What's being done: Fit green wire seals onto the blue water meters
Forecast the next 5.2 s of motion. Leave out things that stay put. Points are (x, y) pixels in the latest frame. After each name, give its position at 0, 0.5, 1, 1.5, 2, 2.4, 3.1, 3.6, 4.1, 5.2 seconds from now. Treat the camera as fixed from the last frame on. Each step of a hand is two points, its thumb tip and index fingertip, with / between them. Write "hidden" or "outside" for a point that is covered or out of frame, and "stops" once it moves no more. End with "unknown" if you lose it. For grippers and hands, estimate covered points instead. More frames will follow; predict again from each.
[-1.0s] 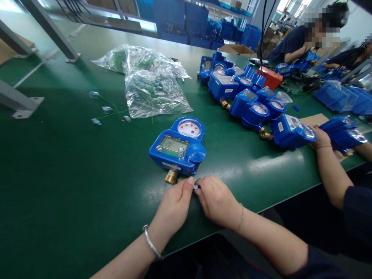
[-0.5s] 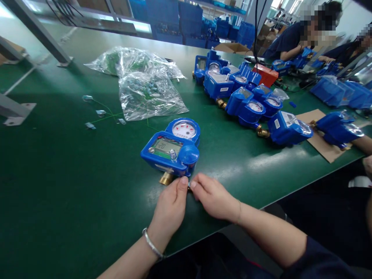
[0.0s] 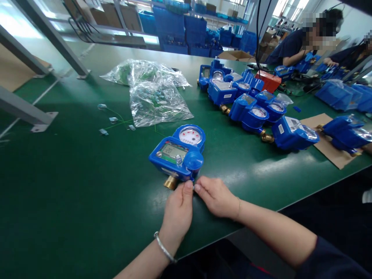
blue water meter: (178, 155) (180, 158) (179, 152) (188, 146) (188, 146) (210, 148) (209, 151) (209, 151) (209, 151) (213, 150)
green wire seal: (194, 187) (190, 191) (200, 177) (215, 159) (215, 159) hidden hidden hidden hidden hidden
green wire seal: (131, 127) (131, 127) (152, 158) (179, 200) (203, 175) (247, 173) (243, 159) (239, 162) (238, 164) (229, 196)
left hand: (193, 183)/(195, 197) (175, 187)/(176, 209) (140, 120)/(134, 126) (179, 214)/(177, 217) (162, 169)/(162, 140) (206, 154)/(225, 138) (205, 176)/(207, 170) (205, 176)/(209, 172) (206, 177)/(210, 171) (203, 196)/(199, 210)
right hand: (195, 189)/(196, 195) (199, 186)/(201, 176) (187, 168)/(191, 145) (182, 201)/(170, 196) (208, 192)/(203, 183) (254, 184)/(247, 176) (244, 161)/(240, 162) (241, 164)/(239, 164) (236, 164)/(234, 163) (223, 203)/(227, 192)

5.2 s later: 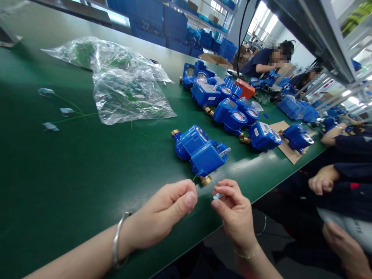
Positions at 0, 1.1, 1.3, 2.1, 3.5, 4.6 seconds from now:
green wire seal: (216, 196) (217, 201) (218, 201) (213, 203) (210, 203) (205, 198)
left hand: (197, 197)/(192, 213) (202, 202)/(202, 208) (201, 202)/(201, 208) (202, 205)/(203, 212) (203, 201)/(203, 204) (205, 197)/(207, 202)
right hand: (213, 204)/(217, 192) (220, 215)/(228, 196) (219, 214)/(227, 196) (210, 217)/(220, 196) (206, 219)/(228, 191) (210, 208)/(204, 200)

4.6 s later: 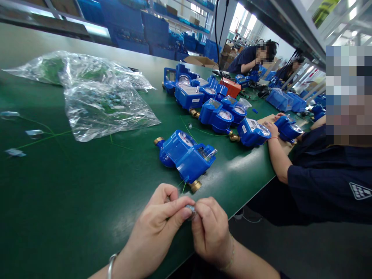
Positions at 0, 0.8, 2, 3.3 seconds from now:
blue water meter: (185, 157) (185, 157) (185, 157) (174, 162)
green wire seal: (191, 209) (190, 209) (187, 211) (203, 200)
left hand: (190, 208)/(194, 213) (188, 209)/(195, 214) (185, 202)/(183, 220) (204, 186)/(204, 209)
right hand: (197, 220)/(190, 212) (193, 210)/(189, 229) (190, 209)/(190, 230) (206, 210)/(202, 199)

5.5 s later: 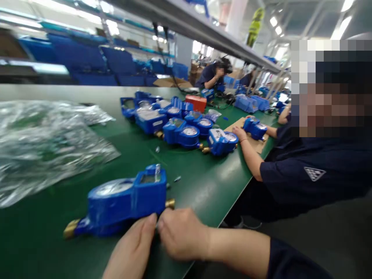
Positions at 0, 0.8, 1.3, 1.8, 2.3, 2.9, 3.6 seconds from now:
blue water meter: (125, 203) (129, 207) (129, 208) (111, 229) outside outside outside
green wire seal: (177, 179) (173, 185) (172, 185) hidden hidden hidden hidden
green wire seal: (158, 226) (158, 229) (158, 229) (128, 269) hidden hidden hidden
right hand: (157, 234)/(160, 238) (162, 225)/(162, 241) (170, 212)/(170, 225) (151, 196)/(146, 184) (83, 267)/(63, 236) outside/(46, 249) outside

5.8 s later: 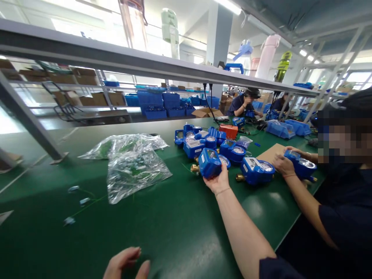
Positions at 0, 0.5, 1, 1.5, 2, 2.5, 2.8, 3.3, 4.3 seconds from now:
blue water meter: (210, 163) (163, 259) outside outside outside (143, 234) (142, 234) (140, 247) (140, 247)
green wire seal: (211, 189) (211, 189) (211, 189) (211, 189) (211, 189) (211, 189) (216, 201) (224, 225) (182, 269)
right hand: (222, 163)/(212, 164) (184, 225)/(160, 255) (168, 245)/outside (168, 246)/outside (169, 240)/(140, 274) unknown

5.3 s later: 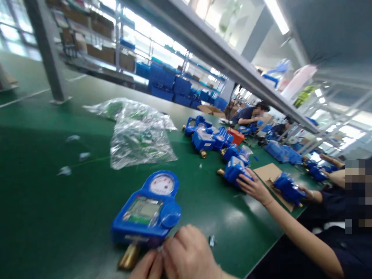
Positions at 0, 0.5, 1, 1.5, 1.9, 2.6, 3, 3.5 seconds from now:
green wire seal: (161, 248) (183, 257) (208, 267) (205, 251) (201, 257) (194, 269) stops

